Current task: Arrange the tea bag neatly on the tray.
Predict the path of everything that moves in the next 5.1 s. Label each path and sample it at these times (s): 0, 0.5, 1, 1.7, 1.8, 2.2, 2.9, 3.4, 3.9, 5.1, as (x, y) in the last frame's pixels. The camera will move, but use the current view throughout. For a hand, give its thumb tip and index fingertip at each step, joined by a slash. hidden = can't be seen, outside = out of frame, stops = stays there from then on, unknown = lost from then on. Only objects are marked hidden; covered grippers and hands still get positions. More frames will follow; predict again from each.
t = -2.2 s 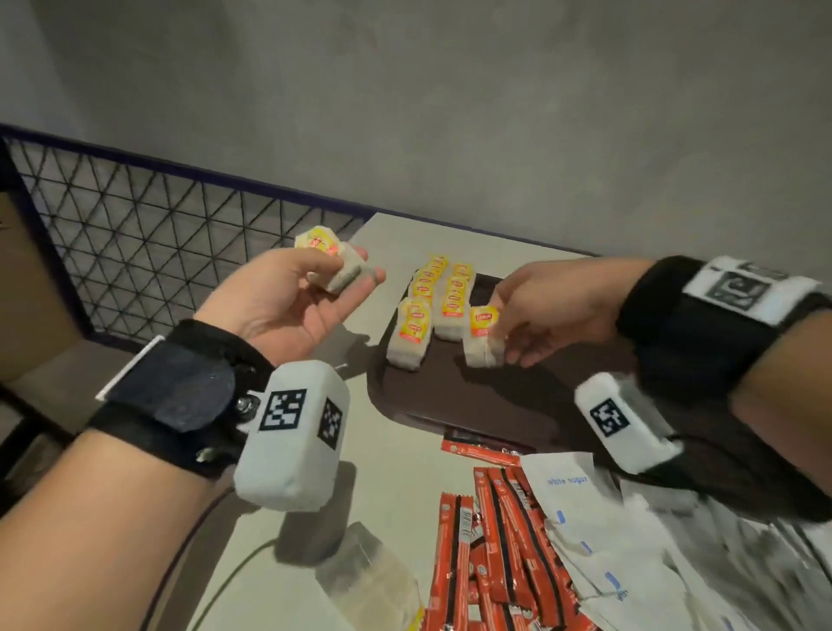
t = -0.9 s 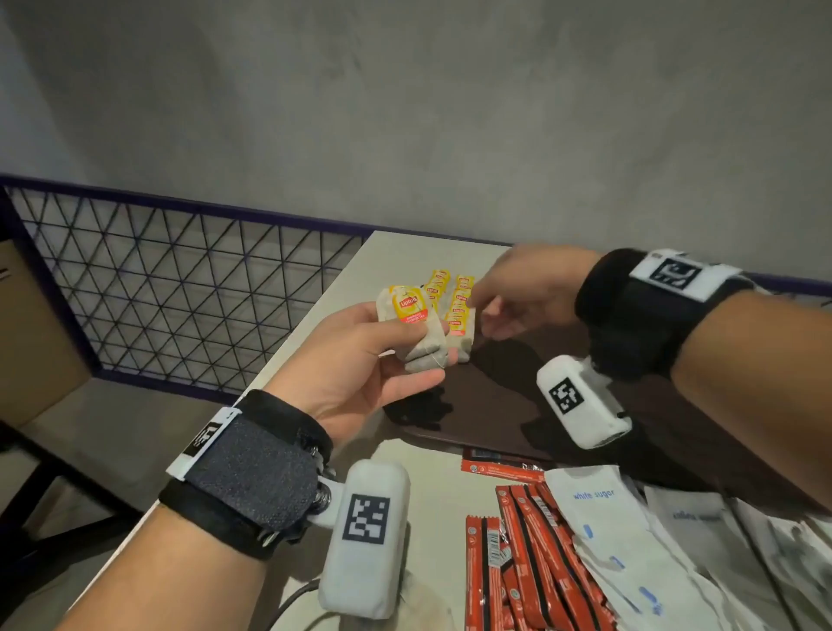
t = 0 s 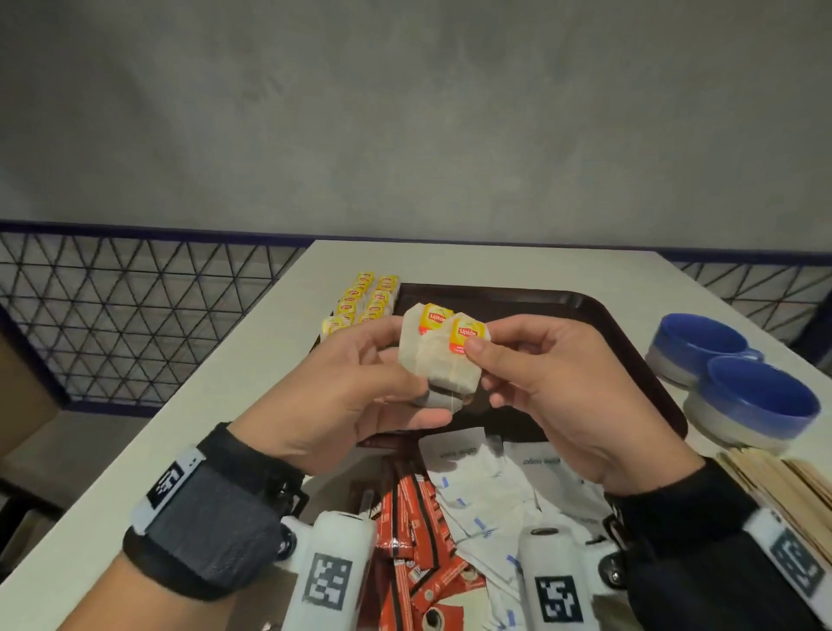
tea bag with yellow tag: (455, 356) (457, 353) (469, 343) (473, 353) (467, 351) (376, 349) (366, 342) (360, 331) stops
tea bag with yellow tag: (421, 336) (409, 343) (428, 369) (404, 330) (352, 292) (258, 262) (267, 281) (295, 290) (409, 356) (426, 402)
tea bag with yellow tag: hidden hidden hidden (366, 315) (311, 280) (216, 263) (227, 279) (256, 284) (379, 335) (387, 360)
left hand: (437, 393)/(454, 336) (430, 377)/(444, 345) (442, 392)/(462, 363) (389, 332)/(408, 322) (338, 297)/(357, 288) (246, 267)/(271, 259) (260, 287)/(270, 286) (282, 294)/(295, 291) (391, 347)/(416, 351) (426, 374)/(426, 368)
right hand: (467, 347)/(463, 343) (480, 344)/(465, 325) (492, 331)/(473, 321) (491, 339)/(467, 333) (478, 342)/(463, 334) (382, 343)/(381, 338) (373, 363)/(374, 349) (357, 319)/(376, 307) (412, 351)/(410, 360) (426, 406)/(419, 369)

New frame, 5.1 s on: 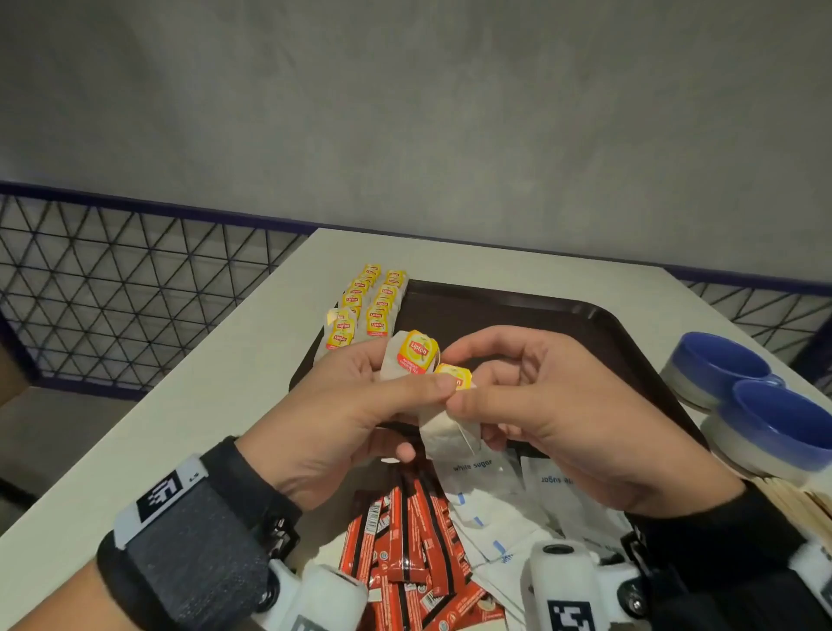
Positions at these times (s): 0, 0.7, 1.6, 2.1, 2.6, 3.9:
tea bag with yellow tag: (450, 410) (417, 341) (416, 338) (392, 318) (383, 327) (378, 347)
tea bag with yellow tag: (410, 360) (354, 319) (349, 313) (327, 296) (321, 299) (269, 306)
left hand: (454, 380)/(450, 372) (392, 325)/(403, 310) (388, 316)/(400, 300) (366, 297)/(376, 288) (368, 304)/(369, 289) (264, 286)/(281, 288)
right hand: (449, 413)/(442, 372) (445, 379)/(431, 361) (419, 397)/(406, 380) (401, 360)/(389, 341) (391, 292)/(386, 301) (375, 347)/(385, 337)

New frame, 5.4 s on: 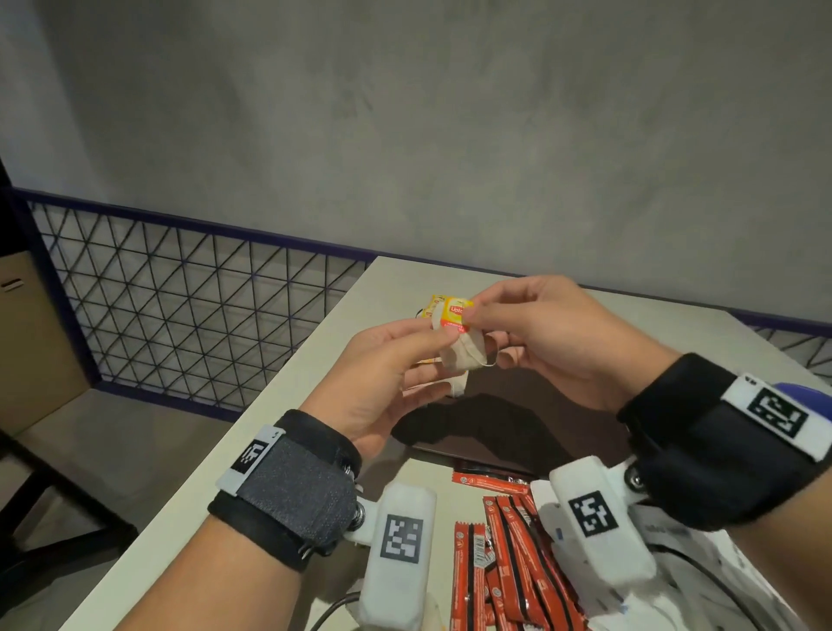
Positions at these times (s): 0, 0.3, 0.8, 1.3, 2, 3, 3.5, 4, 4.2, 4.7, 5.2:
tea bag with yellow tag: (460, 338) (475, 374) (484, 372) (453, 326) (498, 409) (517, 424) (540, 417) (549, 423) (550, 420) (555, 420) (559, 422)
left hand: (455, 332)/(461, 328) (470, 351)/(479, 352) (479, 339)/(485, 344) (433, 299)/(449, 301) (516, 381)/(537, 397) (518, 417)/(518, 369) (530, 425)/(536, 399) (539, 430)/(544, 417) (535, 429)/(536, 423) (539, 427)/(542, 416) (549, 432)/(550, 426)
right hand: (465, 317)/(464, 326) (487, 342)/(481, 350) (515, 349)/(518, 351) (511, 412)/(493, 412) (529, 404)/(516, 399) (546, 429)/(541, 413) (556, 422)/(562, 413) (555, 420)/(566, 414) stops

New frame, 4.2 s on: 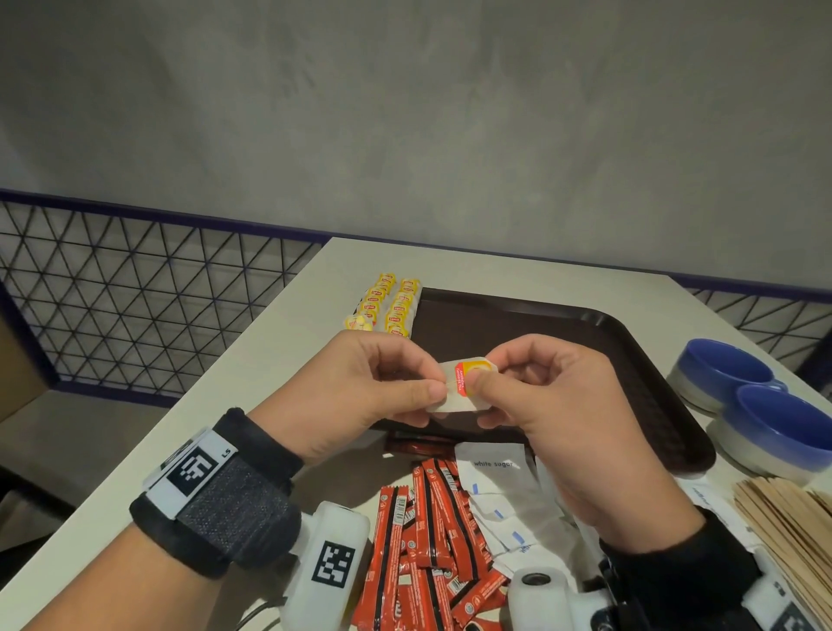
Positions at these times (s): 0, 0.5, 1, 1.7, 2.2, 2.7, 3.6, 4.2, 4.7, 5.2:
tea bag with yellow tag: (462, 385) (463, 384) (466, 385) (427, 350) (397, 364) (393, 358) (388, 359) stops
tea bag with yellow tag: hidden hidden hidden hidden (331, 577) (331, 577) (331, 577) (325, 527) (429, 358) (385, 315)
left hand: (442, 394)/(446, 388) (444, 392)/(448, 381) (450, 395)/(453, 389) (418, 345)/(411, 314) (273, 270)/(266, 258) (265, 266)/(258, 256) (249, 259)/(244, 259) (253, 261)/(249, 260) (387, 336)/(406, 289) (387, 318)/(384, 312)
right hand: (467, 381)/(475, 373) (461, 379)/(472, 373) (463, 382)/(474, 376) (424, 358)/(423, 359) (397, 364)/(400, 352) (387, 383)/(391, 328) (312, 455)/(320, 430) (295, 506)/(305, 483) (420, 355)/(414, 354) (427, 310)/(415, 316)

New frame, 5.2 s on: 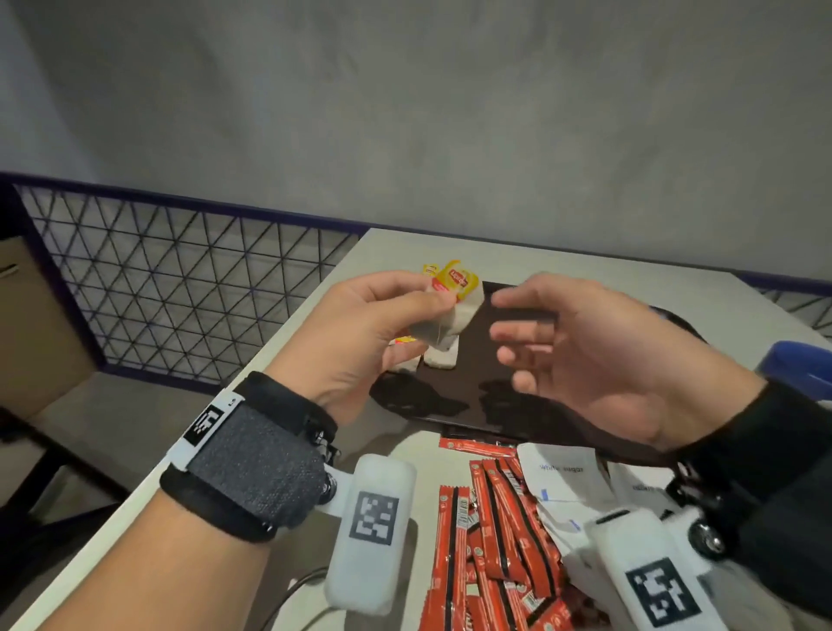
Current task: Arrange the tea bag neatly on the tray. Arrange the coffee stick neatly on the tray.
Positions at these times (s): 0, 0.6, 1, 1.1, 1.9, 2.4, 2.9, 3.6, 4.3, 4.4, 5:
tea bag with yellow tag: (452, 302) (444, 360) (440, 353) stops
left hand: (457, 305)/(452, 298) (358, 270)/(355, 265) (351, 269)/(347, 266) (348, 268)/(346, 266) (498, 314)/(480, 306) outside/(550, 497) (537, 615)/(506, 500) (579, 619)/(550, 479) (557, 584)/(523, 500) (551, 561)/(525, 505) (508, 480)/(511, 451)
right hand: (498, 298)/(481, 304) (451, 362)/(449, 350) (428, 360)/(433, 340) (424, 372)/(427, 346) (554, 515)/(550, 471) (628, 583)/(597, 494) (666, 577)/(639, 490) outside outside outside outside

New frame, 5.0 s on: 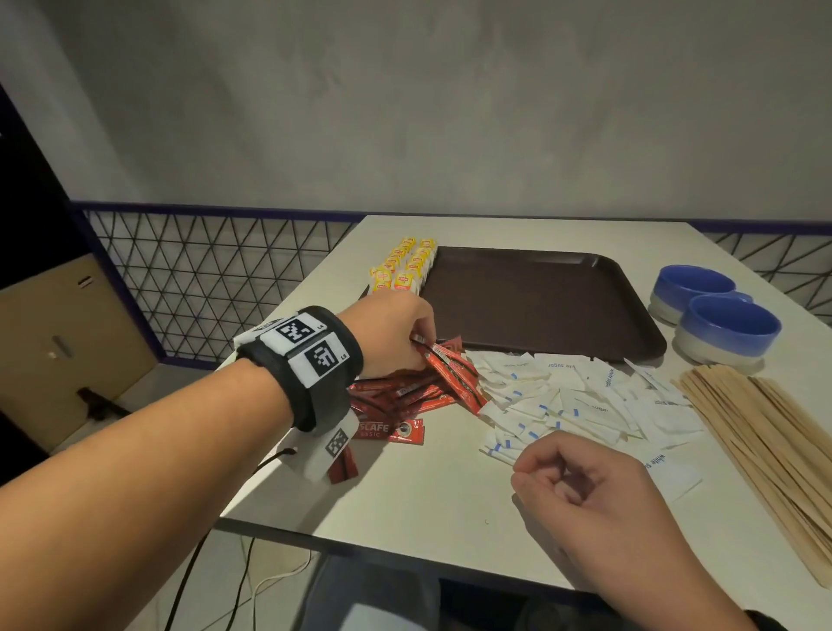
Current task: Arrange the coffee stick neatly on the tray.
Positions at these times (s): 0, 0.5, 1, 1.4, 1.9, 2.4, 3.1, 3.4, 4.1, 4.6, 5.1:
red Nescafe coffee stick: (450, 368) (431, 303) (529, 444) (555, 438) (573, 418) (541, 300) (437, 214) (446, 239) (445, 245) stops
bunch of red Nescafe coffee sticks: (439, 354) (412, 323) (466, 453) (471, 434) (468, 356) (444, 289) (347, 249) (351, 253) (360, 260) (364, 265) (371, 268)
left hand: (428, 358)/(433, 342) (419, 317)/(419, 296) (496, 442)/(505, 420) (495, 433)/(512, 396) (465, 351)/(482, 327) (448, 288)/(467, 268) (355, 234)/(362, 222) (357, 239)/(365, 227) (367, 245)/(370, 233) (372, 251)/(382, 242) (382, 250)/(389, 241)
right hand: (514, 491)/(515, 495) (514, 492)/(515, 497) (519, 452)/(535, 393) (552, 444)/(553, 430) (573, 458)/(570, 418) (593, 326)/(566, 331) (469, 222)/(465, 225) (483, 256)/(475, 245) (479, 251)/(472, 252) (467, 235)/(469, 236) (395, 242)/(386, 240)

